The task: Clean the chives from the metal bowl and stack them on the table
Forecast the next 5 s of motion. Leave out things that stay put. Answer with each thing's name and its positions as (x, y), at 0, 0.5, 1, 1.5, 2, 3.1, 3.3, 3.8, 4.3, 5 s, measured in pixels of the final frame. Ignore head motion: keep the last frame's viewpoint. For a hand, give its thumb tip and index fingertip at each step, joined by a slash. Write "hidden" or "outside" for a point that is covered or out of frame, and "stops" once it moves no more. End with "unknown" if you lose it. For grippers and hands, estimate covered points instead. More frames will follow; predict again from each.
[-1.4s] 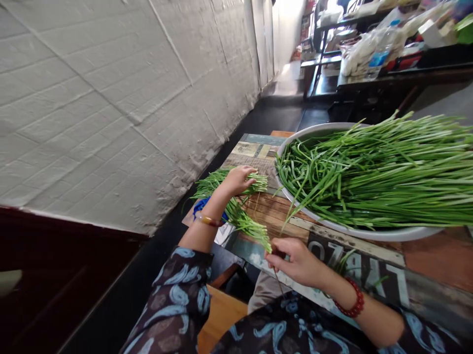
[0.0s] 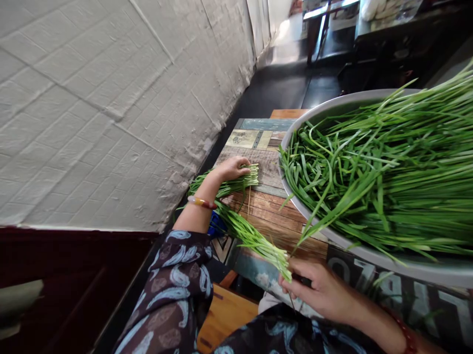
skewer of green chives: (255, 241) (254, 240) (255, 241) (256, 237) (257, 242) (258, 243) (259, 243) (251, 249) (66, 207) (173, 193)
skewer of green chives: (229, 182) (230, 183) (229, 181) (234, 169) (231, 166) (231, 166) (231, 166) (231, 166) hidden hidden
left hand: (249, 173)/(249, 171) (249, 172)/(248, 171) (251, 166)/(247, 167) (254, 157)/(253, 154) (251, 191)/(250, 196) (252, 191)/(251, 193) (251, 193)/(251, 195) (245, 238)/(261, 208) (155, 232)/(184, 202) (162, 215)/(174, 205)
right hand: (280, 280)/(289, 295) (279, 280)/(290, 295) (281, 278)/(290, 293) (280, 277)/(289, 292) (280, 281)/(285, 293) (278, 282)/(285, 295) (278, 282)/(284, 291) (269, 306)/(276, 320) unknown

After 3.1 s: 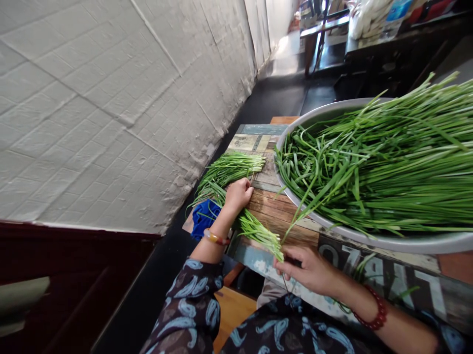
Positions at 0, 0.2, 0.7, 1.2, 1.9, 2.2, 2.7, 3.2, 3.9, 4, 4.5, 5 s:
skewer of green chives: (256, 230) (257, 230) (249, 228) (137, 165) (184, 182) (220, 171) (233, 168) (232, 176) (232, 182) (232, 180) (217, 187) (229, 172)
skewer of green chives: (234, 165) (234, 165) (234, 165) hidden hidden hidden hidden hidden (238, 160) (230, 153) (208, 154) (170, 159)
left hand: (252, 188)/(251, 190) (251, 190)/(251, 191) (244, 217)/(258, 196) (175, 203)/(195, 186) (175, 202)/(183, 195) (209, 182)/(213, 175) (224, 173)/(226, 163) (226, 170)/(227, 162) (242, 165)/(247, 145) (235, 158)/(237, 138) (209, 137)/(209, 138) (150, 139)/(149, 141)
right hand: (273, 262)/(279, 274) (273, 261)/(278, 272) (262, 269)/(268, 283) unknown

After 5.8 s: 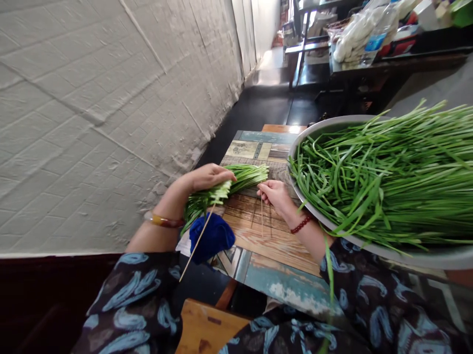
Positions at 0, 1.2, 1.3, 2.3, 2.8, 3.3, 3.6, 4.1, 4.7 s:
skewer of green chives: (242, 176) (244, 172) (244, 172) (272, 222) (289, 221) (374, 262) (472, 317) outside outside
skewer of green chives: (209, 196) (222, 201) (222, 201) (224, 177) stops
left hand: (235, 177)/(233, 184) (248, 187)/(246, 179) (247, 186)/(246, 178) (272, 159)/(265, 161) (285, 178)/(281, 174) (354, 252)/(338, 250) (447, 249)/(411, 232) outside outside
right hand: (257, 186)/(259, 190) (259, 189)/(259, 195) (258, 188)/(259, 194) (302, 241)/(300, 253) (314, 245)/(307, 250) (421, 302)/(405, 303) outside outside outside

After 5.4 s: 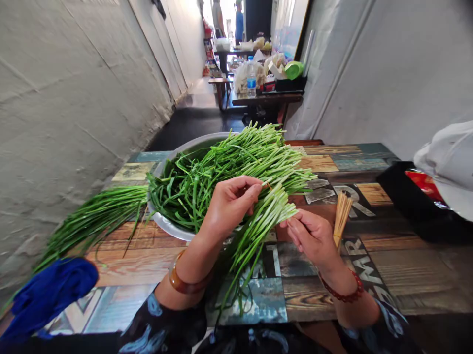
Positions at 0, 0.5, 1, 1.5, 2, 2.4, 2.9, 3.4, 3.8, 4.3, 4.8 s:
skewer of green chives: (259, 226) (256, 232) (257, 231) (255, 230) (255, 230) (256, 231) (258, 240) (254, 254) (260, 247) (259, 241) (257, 236)
single chive stalk: (253, 197) (249, 202) (249, 200) (250, 200) (250, 203) (256, 209) hidden hidden hidden hidden hidden
single chive stalk: hidden hidden hidden hidden hidden hidden hidden hidden (259, 176) (257, 171) (227, 110)
left hand: (265, 186)/(266, 191) (262, 188)/(260, 193) (259, 186)/(258, 191) (260, 188)/(257, 192) (260, 190)/(258, 197) (265, 197)/(260, 207) (269, 210)/(252, 225) (267, 182)/(267, 185) (267, 172)/(269, 173) (271, 163)/(268, 166) (234, 58)/(230, 58)
right hand: (287, 219)/(280, 231) (282, 222)/(276, 233) (283, 225)/(277, 236) (282, 224)/(276, 235) (280, 224)/(275, 235) (280, 222)/(275, 233) (278, 232)/(282, 250) (280, 243)/(289, 261) (284, 239)/(287, 256) (285, 234)/(289, 252) (285, 230)/(288, 247)

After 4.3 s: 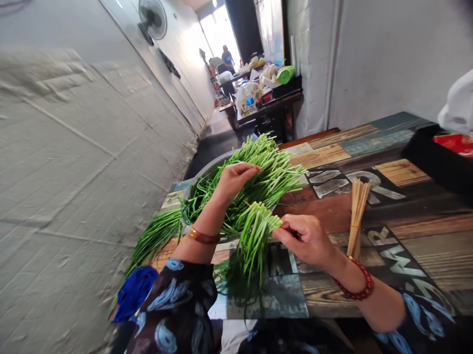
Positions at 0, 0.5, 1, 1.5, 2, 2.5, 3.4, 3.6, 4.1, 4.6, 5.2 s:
skewer of green chives: (253, 236) (254, 233) (255, 225) (258, 223) (257, 223) (257, 222) (245, 232) (222, 244) outside outside outside
single chive stalk: (250, 179) (201, 148) (240, 200) (243, 203) (245, 204) (246, 204) hidden hidden hidden hidden hidden
left hand: (259, 170)/(260, 173) (192, 120)/(193, 119) (250, 189)/(253, 193) (249, 190)/(252, 194) (251, 190)/(254, 197) (252, 193)/(254, 198) (249, 205)/(246, 215) (205, 226)/(214, 219) outside/(54, 304) unknown
right hand: (275, 228)/(282, 243) (276, 224)/(283, 239) (277, 220)/(280, 234) (277, 218)/(279, 231) (277, 217)/(281, 231) (275, 217)/(278, 230) (272, 221)/(269, 227) (258, 217)/(253, 222) (33, 336)/(70, 321) outside outside

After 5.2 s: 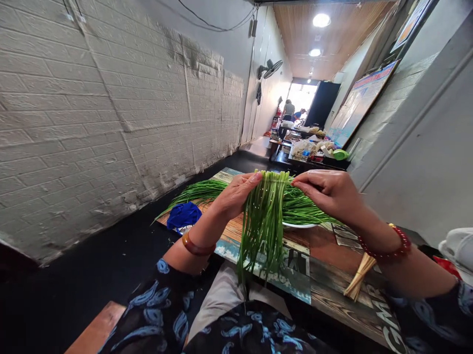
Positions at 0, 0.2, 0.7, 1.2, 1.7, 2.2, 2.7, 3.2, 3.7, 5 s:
skewer of green chives: (264, 214) (264, 214) (259, 213) (248, 193) (227, 147) (182, 157) (213, 191) (209, 187) (219, 191) (196, 163)
skewer of green chives: (201, 192) (201, 192) (201, 192) (201, 192) (201, 192) (201, 192) (201, 192) (206, 198) (208, 170) (195, 159)
left hand: (266, 174)/(276, 186) (266, 176)/(279, 185) (266, 190)/(276, 188) (244, 217)/(247, 211) (188, 247)/(196, 239) (190, 261)/(197, 258) (197, 253)/(203, 256) (232, 194)/(229, 197) (203, 176)/(204, 175) (186, 165)/(187, 164)
right hand: (294, 185)/(291, 192) (291, 186)/(288, 193) (283, 184)/(281, 191) (285, 161)/(282, 166) (265, 144)/(259, 147) (209, 163)/(206, 162) (231, 195)/(231, 199) (224, 192)/(227, 195) (232, 198)/(232, 202) (198, 161)/(200, 162)

